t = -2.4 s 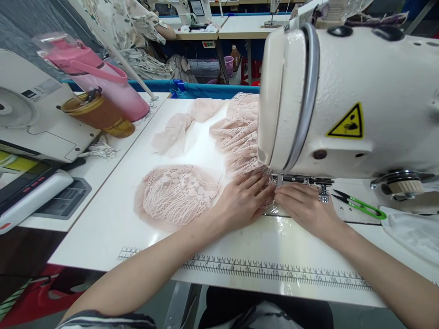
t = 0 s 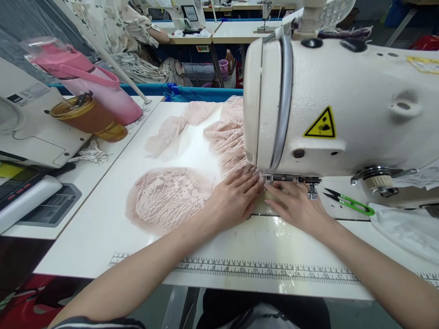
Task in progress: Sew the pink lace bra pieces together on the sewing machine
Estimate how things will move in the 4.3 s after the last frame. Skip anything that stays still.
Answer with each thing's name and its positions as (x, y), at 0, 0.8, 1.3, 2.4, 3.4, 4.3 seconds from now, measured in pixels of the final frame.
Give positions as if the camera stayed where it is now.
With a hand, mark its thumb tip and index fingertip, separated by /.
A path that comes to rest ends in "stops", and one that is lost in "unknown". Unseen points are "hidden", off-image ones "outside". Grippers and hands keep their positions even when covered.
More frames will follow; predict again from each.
pink lace bra piece: (244, 169) (245, 169) (244, 167) (239, 159) stops
pink lace bra piece: (169, 198) (169, 198) (169, 198) (176, 197) (261, 232) (249, 216)
left hand: (256, 196)/(264, 185) (259, 199)/(266, 185) (258, 185)/(261, 175) (157, 184)/(164, 192) (271, 213)/(274, 201) (258, 196)/(269, 185)
right hand: (270, 200)/(267, 185) (271, 198)/(268, 186) (278, 187)/(274, 182) unknown

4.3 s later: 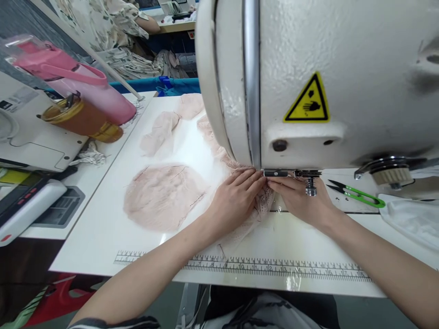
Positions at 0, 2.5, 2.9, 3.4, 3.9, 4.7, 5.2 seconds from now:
pink lace bra piece: (247, 212) (249, 189) (247, 187) (245, 185) (246, 184) (245, 180) (247, 178)
left hand: (255, 192)/(267, 179) (258, 198)/(269, 186) (252, 198)/(267, 186) (245, 196)/(267, 184) (245, 194)/(267, 181) (254, 195)/(265, 181) (255, 194)/(266, 178)
right hand: (279, 188)/(268, 179) (273, 199)/(266, 203) (273, 201)/(262, 204) (271, 199)/(260, 203) (269, 196)/(259, 199) (277, 189)/(268, 190) (278, 183)/(270, 187)

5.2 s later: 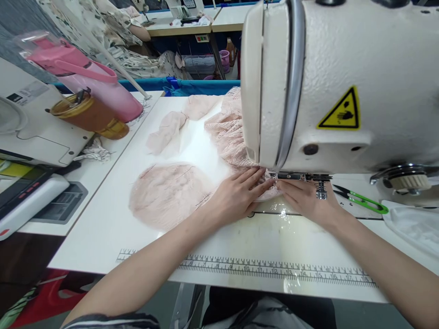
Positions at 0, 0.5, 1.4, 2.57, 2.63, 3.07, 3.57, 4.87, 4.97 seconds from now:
pink lace bra piece: (254, 179) (253, 177) (251, 174) (249, 170) (249, 170) (247, 169) (247, 169) (250, 179) (250, 179)
left hand: (260, 195)/(272, 180) (258, 200)/(272, 189) (251, 193)/(265, 185) (264, 195)/(266, 181) (265, 195)/(266, 181) (262, 195)/(269, 187) (258, 185)/(261, 186) (262, 203)/(252, 204) (262, 204)/(251, 207)
right hand: (285, 186)/(277, 189) (286, 188)/(277, 188) (279, 194)/(268, 196) (284, 185)/(281, 190) (284, 184)/(281, 190) (282, 184)/(279, 186) (285, 190)/(270, 193) (270, 211)/(272, 201) (265, 220)/(269, 202)

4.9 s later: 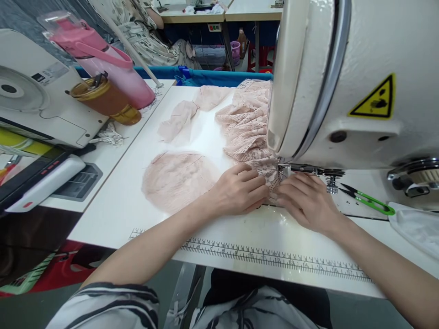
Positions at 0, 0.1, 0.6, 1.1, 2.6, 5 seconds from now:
left hand: (270, 194)/(260, 195) (270, 195)/(259, 198) (273, 200)/(259, 206) (266, 200)/(279, 181) (267, 197)/(282, 178) (266, 185)/(275, 178)
right hand: (277, 202)/(279, 194) (272, 210)/(277, 194) (282, 203)/(279, 210) (284, 201)/(274, 205) (279, 201)/(274, 205) (285, 189)/(273, 189)

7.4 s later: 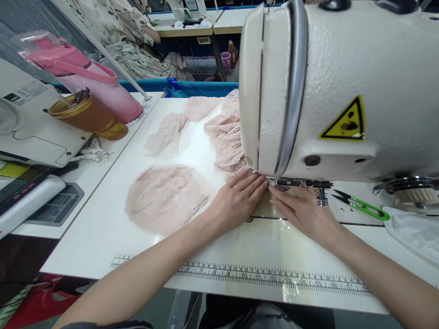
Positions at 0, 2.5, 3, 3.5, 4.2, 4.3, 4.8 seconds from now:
pink lace bra piece: (167, 198) (163, 202) (167, 206) outside (274, 244) (270, 237) (256, 226)
left hand: (258, 196)/(266, 186) (184, 216)/(190, 216) (172, 211)/(176, 216) unknown
right hand: (277, 200)/(271, 190) (285, 191)/(291, 192) unknown

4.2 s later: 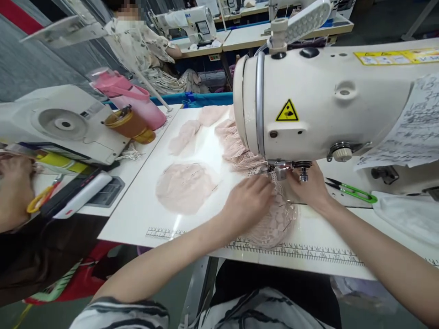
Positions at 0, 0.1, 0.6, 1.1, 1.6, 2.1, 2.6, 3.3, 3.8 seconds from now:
pink lace bra piece: (268, 215) (266, 213) (255, 206) (255, 204) (254, 204) (253, 203) (253, 194) (260, 183) (256, 181)
left hand: (274, 191)/(273, 183) (279, 202)/(279, 184) (264, 199)/(273, 179) (263, 196)/(272, 178) (263, 195)/(272, 178) (264, 193)/(272, 178) (253, 230)/(254, 228) (264, 199)/(263, 199) (260, 192)/(256, 200)
right hand: (288, 170)/(288, 180) (287, 171)/(283, 178) (280, 176)/(277, 173) (279, 179)/(276, 175) (282, 180)/(275, 172) (287, 179)/(274, 176) (281, 190)/(277, 199) (280, 194)/(277, 199) unknown

